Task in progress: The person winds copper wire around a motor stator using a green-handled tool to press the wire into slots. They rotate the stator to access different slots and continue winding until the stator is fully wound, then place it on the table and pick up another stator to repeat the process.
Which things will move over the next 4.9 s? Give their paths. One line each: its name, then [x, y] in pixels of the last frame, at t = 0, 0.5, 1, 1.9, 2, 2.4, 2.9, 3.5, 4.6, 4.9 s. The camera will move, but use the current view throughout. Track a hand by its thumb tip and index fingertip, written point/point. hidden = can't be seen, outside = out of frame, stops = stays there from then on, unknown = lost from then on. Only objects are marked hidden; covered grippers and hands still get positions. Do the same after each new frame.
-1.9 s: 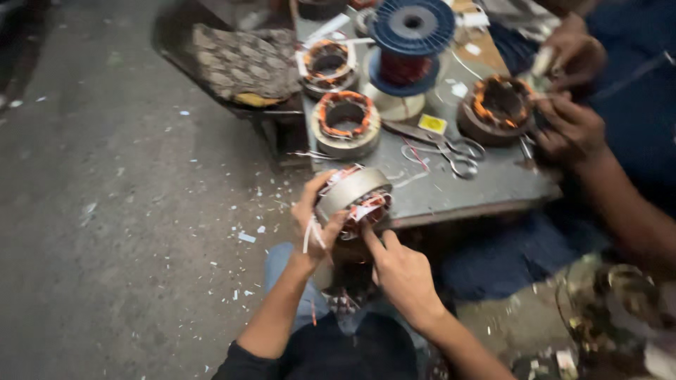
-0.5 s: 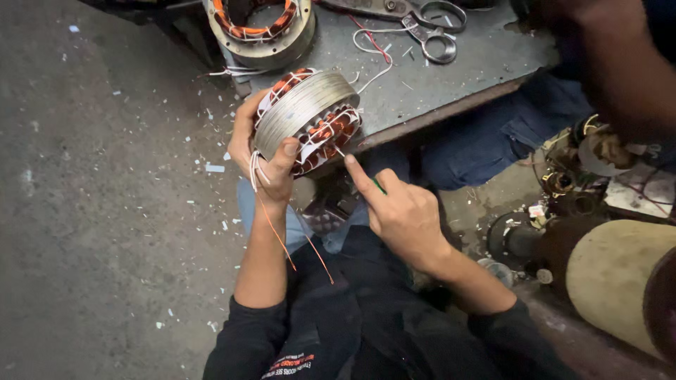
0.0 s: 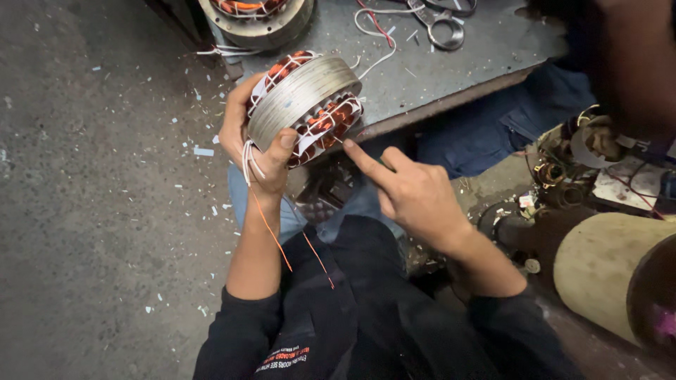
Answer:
thin green-handled tool: [370, 167] [364, 172] [350, 163] [363, 181] [364, 174] [366, 170] [354, 183] [351, 170] [368, 165] [368, 159]
left hand: [291, 133]/[266, 78] [292, 140]/[267, 84] [292, 142]/[269, 89] [291, 143]/[269, 84] [292, 143]/[268, 79] [292, 146]/[269, 80] [294, 149]/[267, 84] [301, 150]/[269, 83] [303, 126]/[270, 68] [306, 133]/[274, 70]
right hand: [385, 185]/[348, 142] [371, 190]/[336, 143] [360, 182]/[332, 142] [373, 201]/[342, 164] [370, 190]/[348, 153] [381, 187]/[343, 148] [359, 199]/[331, 149] [353, 196]/[327, 142] [368, 177]/[346, 141] [375, 177]/[348, 138]

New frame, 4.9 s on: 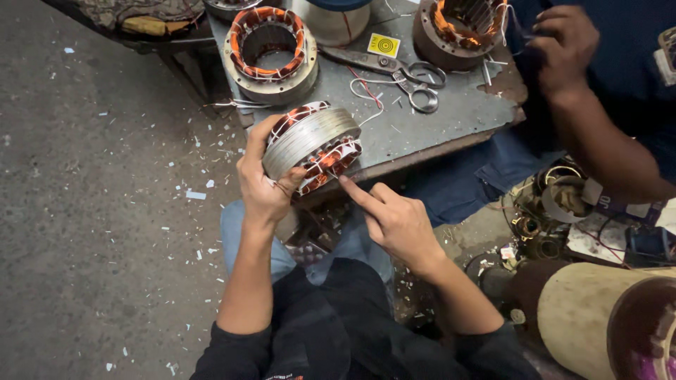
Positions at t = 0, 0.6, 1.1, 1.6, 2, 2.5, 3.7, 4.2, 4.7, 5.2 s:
left hand: [307, 171]/[281, 118] [306, 179]/[282, 133] [294, 175]/[273, 126] [296, 176]/[275, 129] [296, 178]/[272, 128] [293, 171]/[266, 126] [301, 163]/[281, 133] [296, 165]/[272, 125] [295, 166]/[272, 123] [302, 163]/[280, 127]
right hand: [366, 211]/[342, 177] [358, 221]/[337, 180] [351, 218]/[339, 185] [359, 208]/[340, 179] [362, 223]/[333, 180] [351, 214]/[327, 174] [353, 205]/[334, 169] [364, 217]/[342, 184] [370, 210]/[338, 176] [363, 217]/[330, 175]

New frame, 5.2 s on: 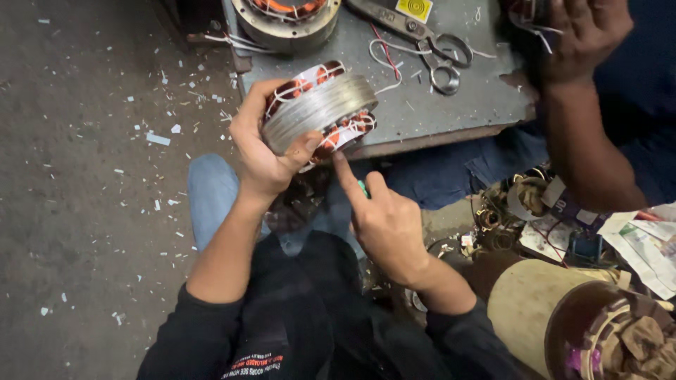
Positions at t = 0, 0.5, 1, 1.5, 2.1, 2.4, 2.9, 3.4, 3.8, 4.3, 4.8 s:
thin green-handled tool: [361, 187] [350, 181] [357, 193] [352, 187] [354, 187] [346, 182] [344, 174] [348, 176] [351, 178] [352, 188] [362, 181]
left hand: [318, 135]/[294, 89] [329, 148]/[297, 100] [309, 133]/[286, 89] [303, 135]/[282, 83] [307, 141]/[281, 86] [308, 146]/[281, 94] [307, 127]/[276, 71] [320, 117]/[297, 83] [317, 125]/[293, 84] [305, 130]/[283, 79] [309, 136]/[287, 84]
right hand: [363, 204]/[339, 153] [353, 205]/[339, 161] [357, 213]/[343, 157] [352, 205]/[338, 164] [349, 212]/[330, 159] [343, 206]/[328, 156] [338, 195]/[327, 141] [340, 195]/[330, 148] [343, 189]/[333, 143] [348, 206]/[340, 162] [363, 199]/[344, 160]

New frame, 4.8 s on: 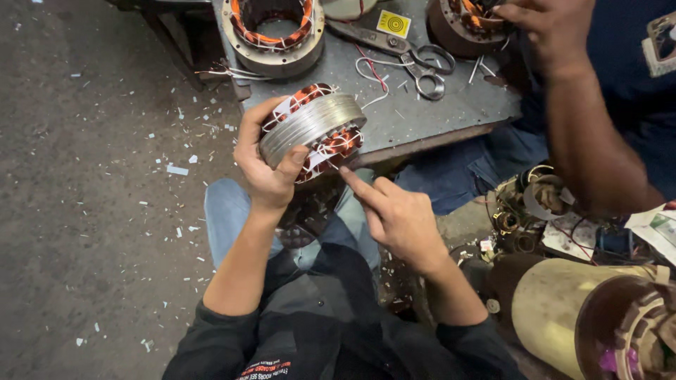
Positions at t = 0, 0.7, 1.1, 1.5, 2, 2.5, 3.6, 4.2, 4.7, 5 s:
thin green-handled tool: [363, 187] [356, 197] [350, 186] [355, 200] [357, 192] [347, 195] [334, 194] [339, 183] [359, 197] [359, 187]
left hand: [305, 149]/[282, 103] [308, 152]/[284, 109] [302, 153]/[277, 110] [298, 147]/[273, 102] [297, 153]/[272, 106] [294, 155]/[271, 108] [324, 156]/[287, 89] [314, 148]/[285, 105] [315, 155]/[287, 104] [307, 158]/[283, 108]
right hand: [367, 204]/[344, 168] [351, 213]/[331, 164] [351, 216]/[334, 161] [352, 220]/[338, 165] [355, 207]/[341, 174] [348, 214]/[326, 170] [334, 209]/[321, 167] [340, 202]/[333, 163] [362, 213]/[344, 174] [365, 205]/[345, 169]

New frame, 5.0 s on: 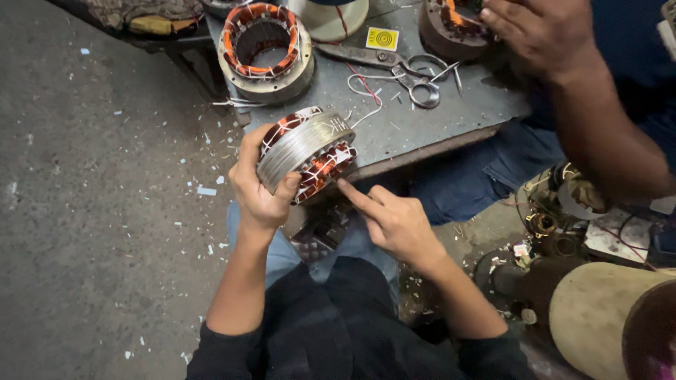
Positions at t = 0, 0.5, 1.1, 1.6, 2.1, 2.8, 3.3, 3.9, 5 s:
silver stator with laced copper windings: [306, 153] [305, 157] [307, 155] [310, 140] [304, 140] [301, 144] [309, 155] [307, 146] [301, 144]
thin green-handled tool: [359, 197] [370, 208] [348, 198] [350, 191] [352, 184] [354, 190] [352, 198] [347, 192] hidden
left hand: [297, 174]/[276, 128] [300, 182]/[276, 139] [300, 172]/[277, 129] [313, 140]/[294, 113] [302, 151]/[281, 114] [297, 159]/[277, 120] [303, 171]/[282, 141] [312, 159]/[275, 121] [300, 159]/[267, 124]
right hand: [368, 214]/[342, 180] [374, 226]/[340, 187] [346, 220]/[323, 175] [352, 201]/[332, 159] [352, 203]/[331, 160] [361, 207]/[336, 171] [352, 222]/[329, 178] [347, 212]/[324, 165] [361, 217]/[328, 176]

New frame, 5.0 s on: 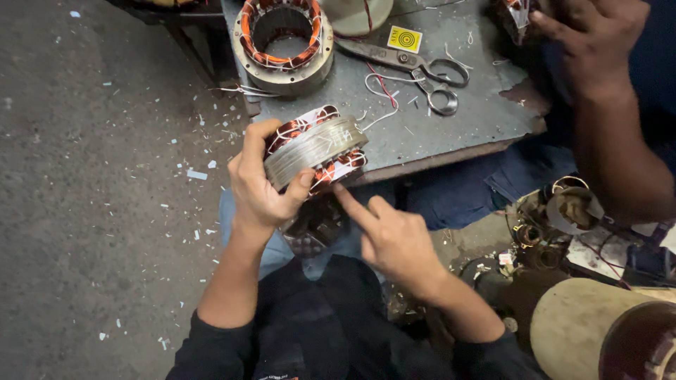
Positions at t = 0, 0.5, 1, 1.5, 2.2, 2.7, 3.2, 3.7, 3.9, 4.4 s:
thin green-handled tool: hidden hidden [351, 203] [366, 197] [362, 196] [368, 212] [371, 200] [366, 207] [364, 195] [361, 210]
left hand: [313, 167]/[280, 127] [302, 166]/[271, 127] [314, 164]/[282, 120] [322, 159]/[299, 128] [316, 160]/[297, 127] [307, 161]/[286, 121] [313, 159]/[291, 130] [321, 168]/[292, 135] [323, 169]/[291, 138] [308, 170]/[286, 137]
right hand: [367, 229]/[338, 185] [350, 228]/[327, 181] [349, 218]/[334, 174] [362, 214]/[347, 169] [365, 217]/[346, 171] [373, 225]/[351, 188] [379, 218]/[353, 179] [364, 223]/[341, 175] [364, 228]/[342, 179] [370, 233]/[346, 187]

